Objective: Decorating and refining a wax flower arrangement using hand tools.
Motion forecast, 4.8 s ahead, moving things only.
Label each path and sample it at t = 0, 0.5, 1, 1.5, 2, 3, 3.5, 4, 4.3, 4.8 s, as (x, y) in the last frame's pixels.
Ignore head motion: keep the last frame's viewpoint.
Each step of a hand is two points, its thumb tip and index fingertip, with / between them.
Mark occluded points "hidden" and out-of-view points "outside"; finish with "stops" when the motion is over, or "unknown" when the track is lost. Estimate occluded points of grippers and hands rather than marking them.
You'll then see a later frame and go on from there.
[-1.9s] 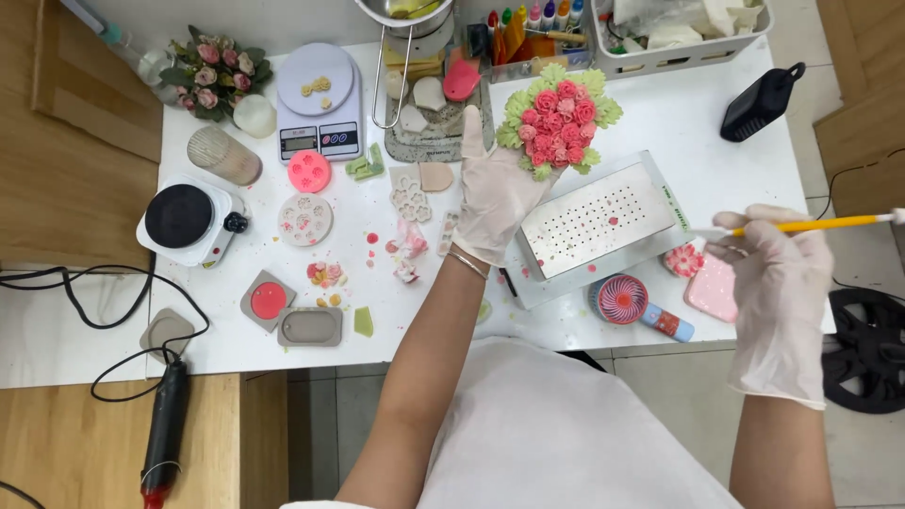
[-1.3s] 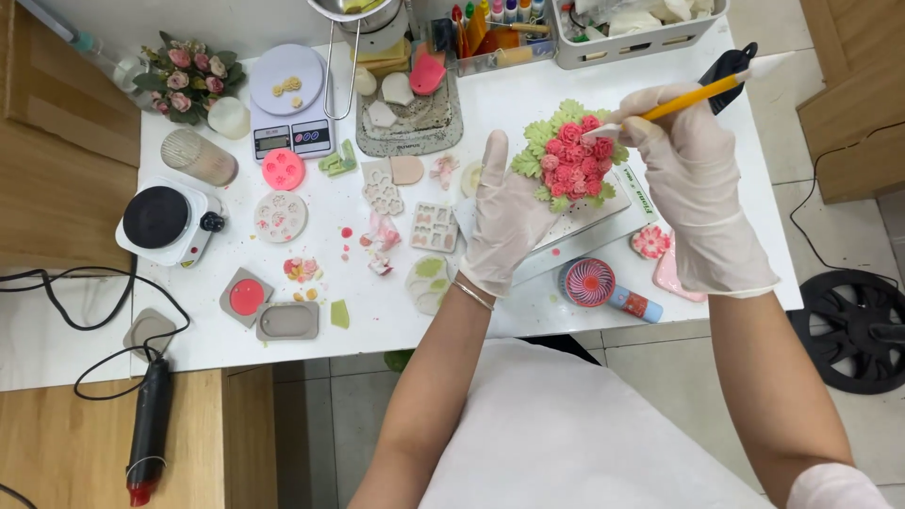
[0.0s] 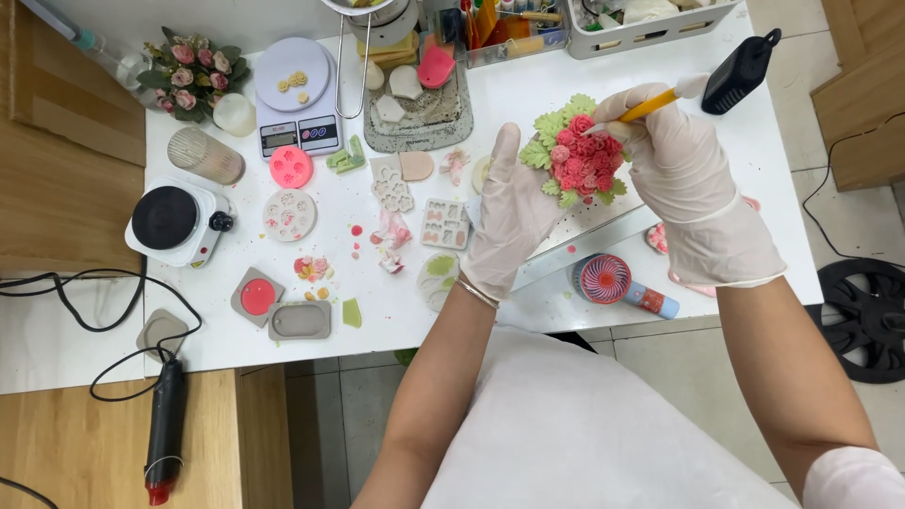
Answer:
red wax flower arrangement with green leaves: (580, 154) (578, 158) (579, 159) (580, 160) (578, 164) (581, 144) (575, 158) (574, 165) (577, 167) (554, 141)
yellow-handled craft knife: (645, 107) (631, 115) (632, 109) (636, 100) (594, 105) (604, 220) (595, 74) (563, 107) (566, 107) (799, 94)
left hand: (504, 126)/(577, 117) (502, 126)/(577, 119) (506, 126)/(575, 119) (511, 128)/(573, 120) (513, 132)/(575, 123) (520, 137)/(569, 125) (518, 132)/(568, 116) (518, 132)/(566, 118) (520, 132)/(569, 119) (513, 168)/(514, 135)
right hand: (611, 123)/(617, 109) (601, 132)/(607, 118) (601, 131)/(608, 113) (613, 123)/(616, 105) (592, 130)/(584, 99) (560, 221)/(548, 204) (589, 108)/(582, 98) (565, 131)/(546, 110) (572, 117)/(564, 128) (735, 108)/(743, 95)

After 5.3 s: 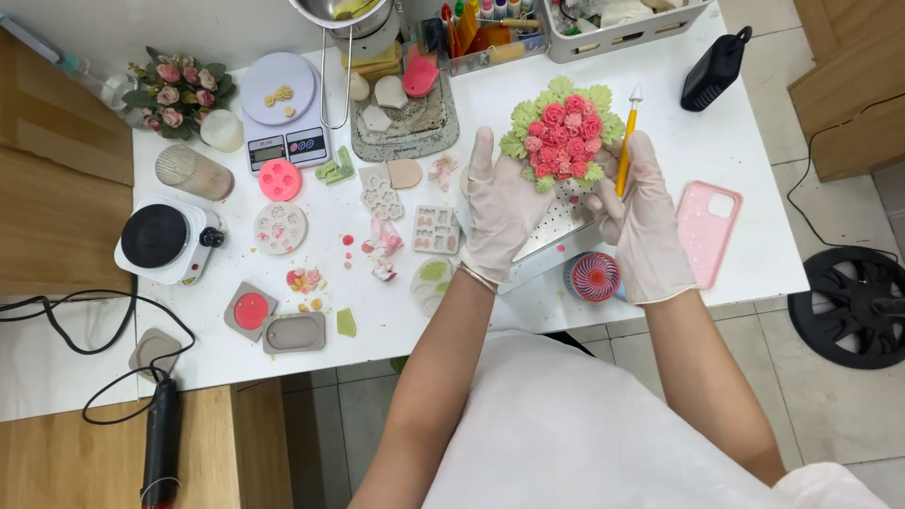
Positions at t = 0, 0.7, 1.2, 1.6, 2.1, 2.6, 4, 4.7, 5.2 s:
red wax flower arrangement with green leaves: (563, 134) (561, 212) (529, 225) (519, 225) (515, 220) (522, 215) stops
yellow-handled craft knife: (625, 153) (617, 210) (583, 215) (581, 211) (582, 216) (636, 189) (613, 212) (580, 235) (580, 238)
left hand: (477, 136)/(541, 118) (488, 203)/(545, 181) (460, 245)/(498, 217) (461, 246)/(485, 223) (464, 253)/(473, 238) (471, 256)/(474, 253) (452, 259)/(452, 244) (483, 261)/(483, 244) (476, 265)/(474, 248)
right hand: (637, 140)/(608, 142) (615, 206)/(596, 214) (569, 223)/(564, 224) (560, 221)/(555, 222) (564, 226)/(563, 225) (610, 192)/(600, 189) (579, 206)/(584, 213) (549, 225)/(553, 219) (549, 226)/(551, 221)

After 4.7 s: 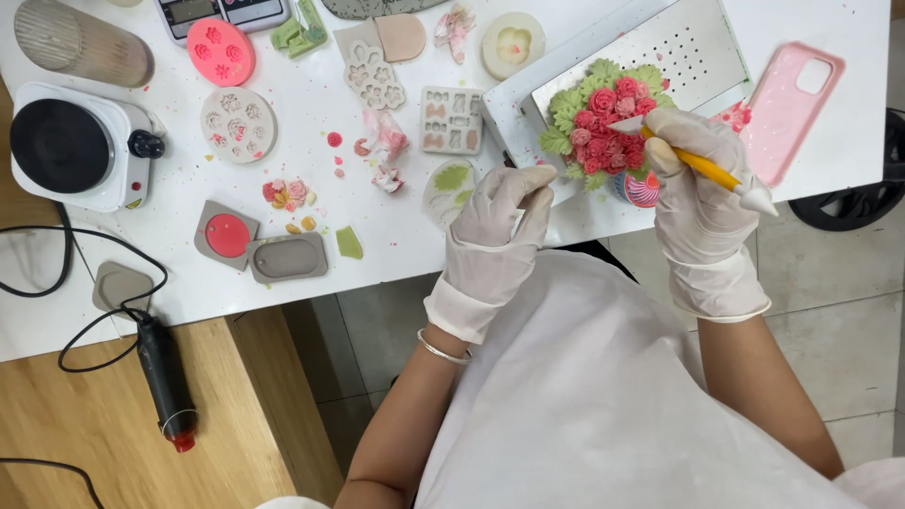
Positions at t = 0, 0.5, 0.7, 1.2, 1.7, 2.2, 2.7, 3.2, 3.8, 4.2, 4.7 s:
red wax flower arrangement with green leaves: (608, 124) (608, 124) (608, 124) (616, 118) (596, 118) (567, 108) (564, 99) (568, 104) (566, 98) (547, 93) (550, 99)
yellow-handled craft knife: (697, 163) (696, 168) (699, 168) (866, 177) (845, 73) (723, 23) (716, 52) (760, 97) (790, 124) (692, 124) (671, 81)
left hand: (549, 198)/(550, 174) (537, 202)/(536, 180) (544, 201)/(542, 172) (603, 104)/(595, 73) (548, 117)/(483, 73) (613, 145)/(499, 102) (578, 130)/(528, 103) (577, 142)/(529, 108) (586, 138)/(470, 101) (567, 141)/(448, 104) (588, 152)/(474, 128)
right hand: (647, 141)/(656, 133) (647, 144)/(653, 137) (648, 142)/(657, 133) (828, 141)/(832, 136) (842, 63)/(818, 56) (728, 27)/(711, 34) (714, 48)/(700, 35) (770, 83)/(771, 71) (816, 132)/(799, 123) (704, 152)/(706, 109) (703, 82)/(674, 63)

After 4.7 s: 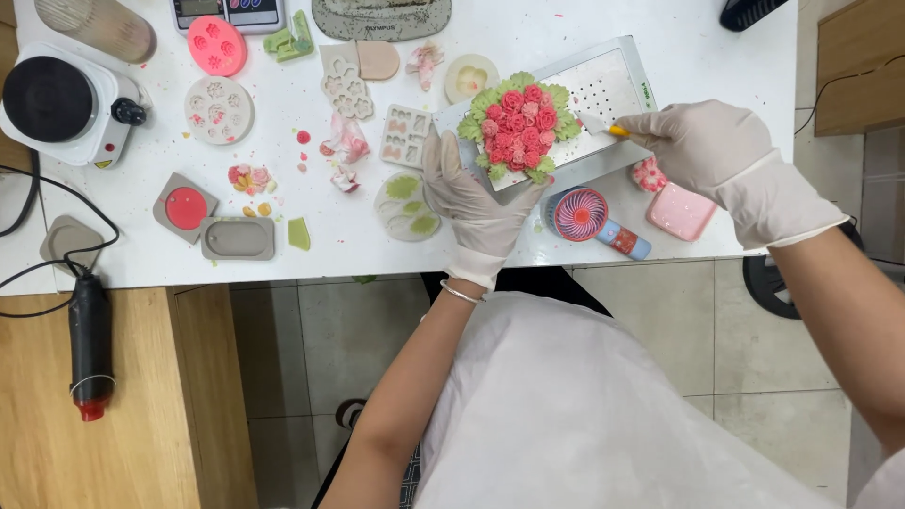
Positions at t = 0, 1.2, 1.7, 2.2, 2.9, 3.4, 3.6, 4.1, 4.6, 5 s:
red wax flower arrangement with green leaves: (519, 129) (521, 113) (519, 102) stops
yellow-handled craft knife: (625, 133) (583, 87) (664, 76) (633, 109) (629, 129) (629, 130) (619, 169) (595, 172) (544, 192) (537, 210)
left hand: (549, 181)/(448, 138) (452, 125)/(441, 91) (504, 160)/(458, 137) (626, 197)/(583, 144) (590, 185)/(576, 136) (602, 229)/(596, 214) (565, 205)/(593, 192) (551, 190)/(578, 176) (540, 191)/(555, 182) (507, 203)/(532, 184)
right hand: (650, 137)/(628, 119) (596, 91)/(586, 97) (673, 81)/(656, 70) (669, 111)/(635, 98) (676, 126)/(636, 98) (675, 142)/(630, 117) (656, 173)/(619, 157) (619, 181)/(605, 164) (573, 198)/(562, 182) (563, 225)/(536, 198)

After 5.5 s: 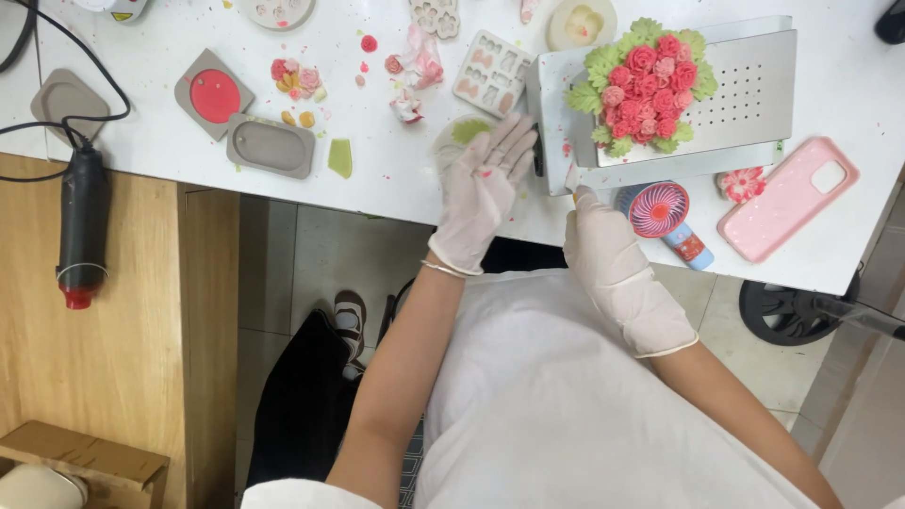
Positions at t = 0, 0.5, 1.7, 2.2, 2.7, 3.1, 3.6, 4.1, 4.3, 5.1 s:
yellow-handled craft knife: (575, 192) (568, 172) (662, 202) (570, 226) (628, 261) (626, 230) (620, 233) (587, 286) (592, 314) (654, 231)
pink and blue handheld fan: (659, 209) (659, 209) (659, 209) (659, 209) (659, 209) (659, 209) (659, 209) (659, 209) (659, 209) (716, 215)
left hand: (485, 139)/(519, 126) (482, 120)/(510, 85) (488, 155)/(514, 130) (505, 179)/(531, 153) (517, 224)/(536, 201) (528, 247)/(549, 228) (534, 246)/(553, 223) (543, 237)/(567, 209) (539, 233)/(566, 208) (559, 252)/(587, 231)
right hand: (580, 227)/(581, 198) (564, 202)/(568, 202) (653, 224)/(655, 211) (583, 239)/(577, 223) (621, 275)/(619, 258) (629, 237)/(630, 235) (624, 245)/(618, 233) (596, 298)/(590, 277) (606, 322)/(599, 301) (652, 238)/(654, 226)

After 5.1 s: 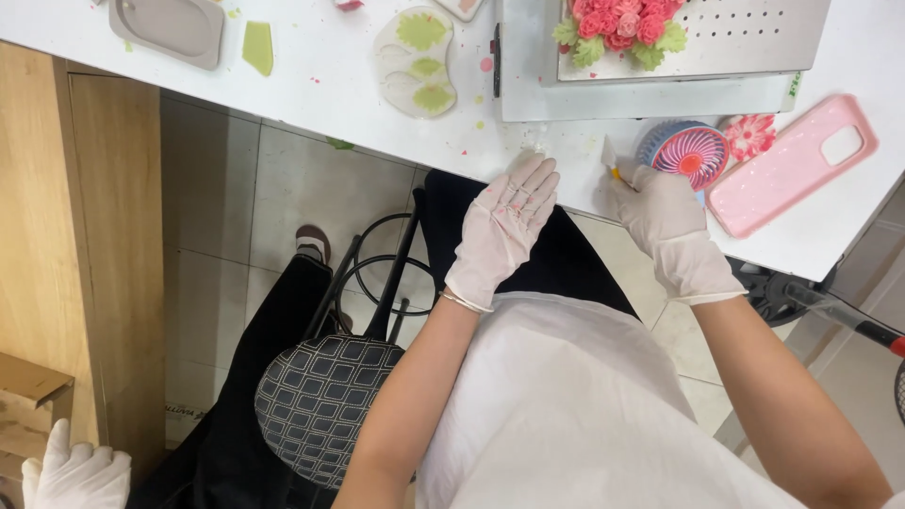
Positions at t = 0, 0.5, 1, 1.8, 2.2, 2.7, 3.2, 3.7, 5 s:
yellow-handled craft knife: (617, 173) (606, 168) (592, 173) (632, 182) (564, 205) (735, 238) (840, 116) (827, 204) outside
small pink and white wax flower: (748, 136) (748, 136) (748, 136) (748, 136) (748, 136) (748, 136) (797, 98) (838, 74) outside
pink and blue handheld fan: (689, 157) (699, 158) (712, 156) (712, 156) (712, 156) (712, 156) (712, 156) hidden hidden
left hand: (502, 177)/(540, 159) (499, 180)/(534, 158) (479, 190)/(510, 175) (533, 194)/(566, 207) (531, 190)/(562, 205) (562, 210)/(604, 226) (531, 192)/(577, 195) (442, 183)/(491, 170) (85, 340)/(87, 304)
right hand: (613, 179)/(619, 168) (606, 185)/(612, 173) (595, 190)/(595, 180) (625, 197)/(630, 185) (584, 214)/(577, 203) (733, 244)/(735, 221) (774, 123)/(867, 66) outside/(774, 31) outside

